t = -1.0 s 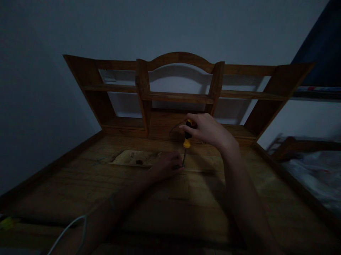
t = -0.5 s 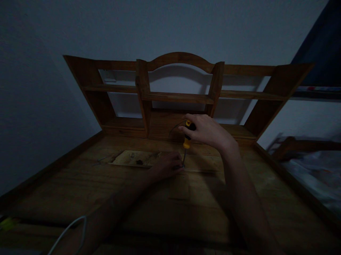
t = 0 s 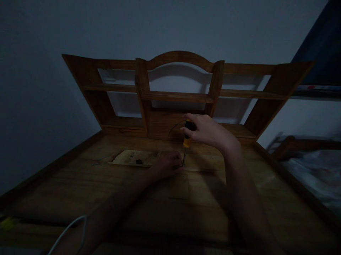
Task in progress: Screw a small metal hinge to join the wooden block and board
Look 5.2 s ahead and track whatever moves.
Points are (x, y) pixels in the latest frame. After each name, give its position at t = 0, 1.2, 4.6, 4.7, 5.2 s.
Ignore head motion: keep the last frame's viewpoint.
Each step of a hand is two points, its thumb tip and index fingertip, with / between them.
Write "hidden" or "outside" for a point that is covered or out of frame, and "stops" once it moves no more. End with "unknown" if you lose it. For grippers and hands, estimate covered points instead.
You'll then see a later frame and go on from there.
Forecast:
yellow and black screwdriver: (187, 141) (186, 140) (215, 179) (215, 180) (214, 182)
left hand: (183, 168)/(180, 168) (182, 168)/(181, 169) (168, 165)/(171, 165) (168, 166)/(172, 166) (164, 174)/(177, 172)

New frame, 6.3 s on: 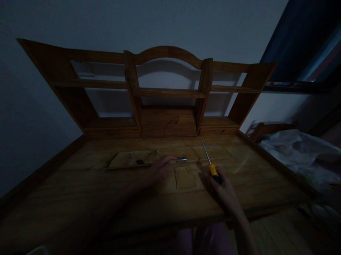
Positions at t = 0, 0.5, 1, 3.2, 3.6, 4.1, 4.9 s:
yellow and black screwdriver: (212, 169) (212, 169) (212, 168) (191, 168) (192, 168) (190, 181) (191, 183)
left hand: (171, 164)/(176, 161) (170, 163)/(172, 164) (171, 166)/(174, 163) (173, 163)/(175, 163) (167, 158)/(170, 157) (168, 160)/(172, 163) (170, 168)/(173, 172)
right hand: (207, 174)/(209, 175) (207, 174)/(209, 174) (207, 173)/(208, 173) (186, 181)/(186, 163) (186, 181)/(189, 165) (191, 183)/(191, 177) (193, 183)/(191, 176)

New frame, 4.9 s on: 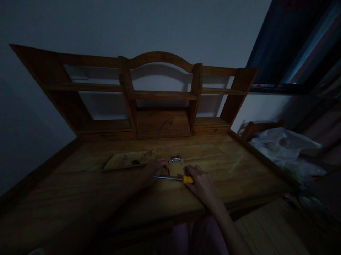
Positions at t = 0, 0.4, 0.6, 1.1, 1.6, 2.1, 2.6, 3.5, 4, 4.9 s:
left hand: (165, 167)/(168, 171) (166, 166)/(169, 171) (164, 162)/(166, 168) (171, 148)/(172, 146) (173, 153)/(174, 154) (174, 156)/(173, 155) (174, 157)/(174, 158) (176, 160)/(177, 161) (176, 161)/(177, 156) (175, 160)/(174, 160)

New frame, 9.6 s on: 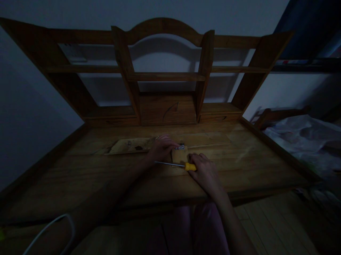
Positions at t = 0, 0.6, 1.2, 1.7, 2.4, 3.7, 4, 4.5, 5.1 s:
yellow and black screwdriver: (189, 166) (188, 167) (188, 166) (189, 166) (190, 167) hidden hidden (182, 120) (179, 123)
left hand: (177, 145)/(180, 148) (179, 148)/(179, 146) (178, 147)/(180, 146) (172, 139)/(174, 139) (177, 157)/(172, 162) unknown

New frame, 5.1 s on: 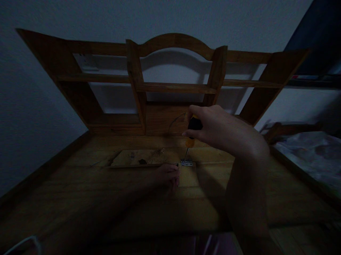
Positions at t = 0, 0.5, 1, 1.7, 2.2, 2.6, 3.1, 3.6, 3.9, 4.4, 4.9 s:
right hand: (186, 133)/(190, 125) (189, 133)/(197, 124) (184, 132)/(190, 123) (183, 133)/(188, 124) (184, 133)/(188, 124) (185, 132)/(188, 123) (182, 132)/(187, 123) (183, 133)/(188, 125) (183, 132)/(187, 123) (191, 129)/(188, 126) (188, 125)/(185, 121)

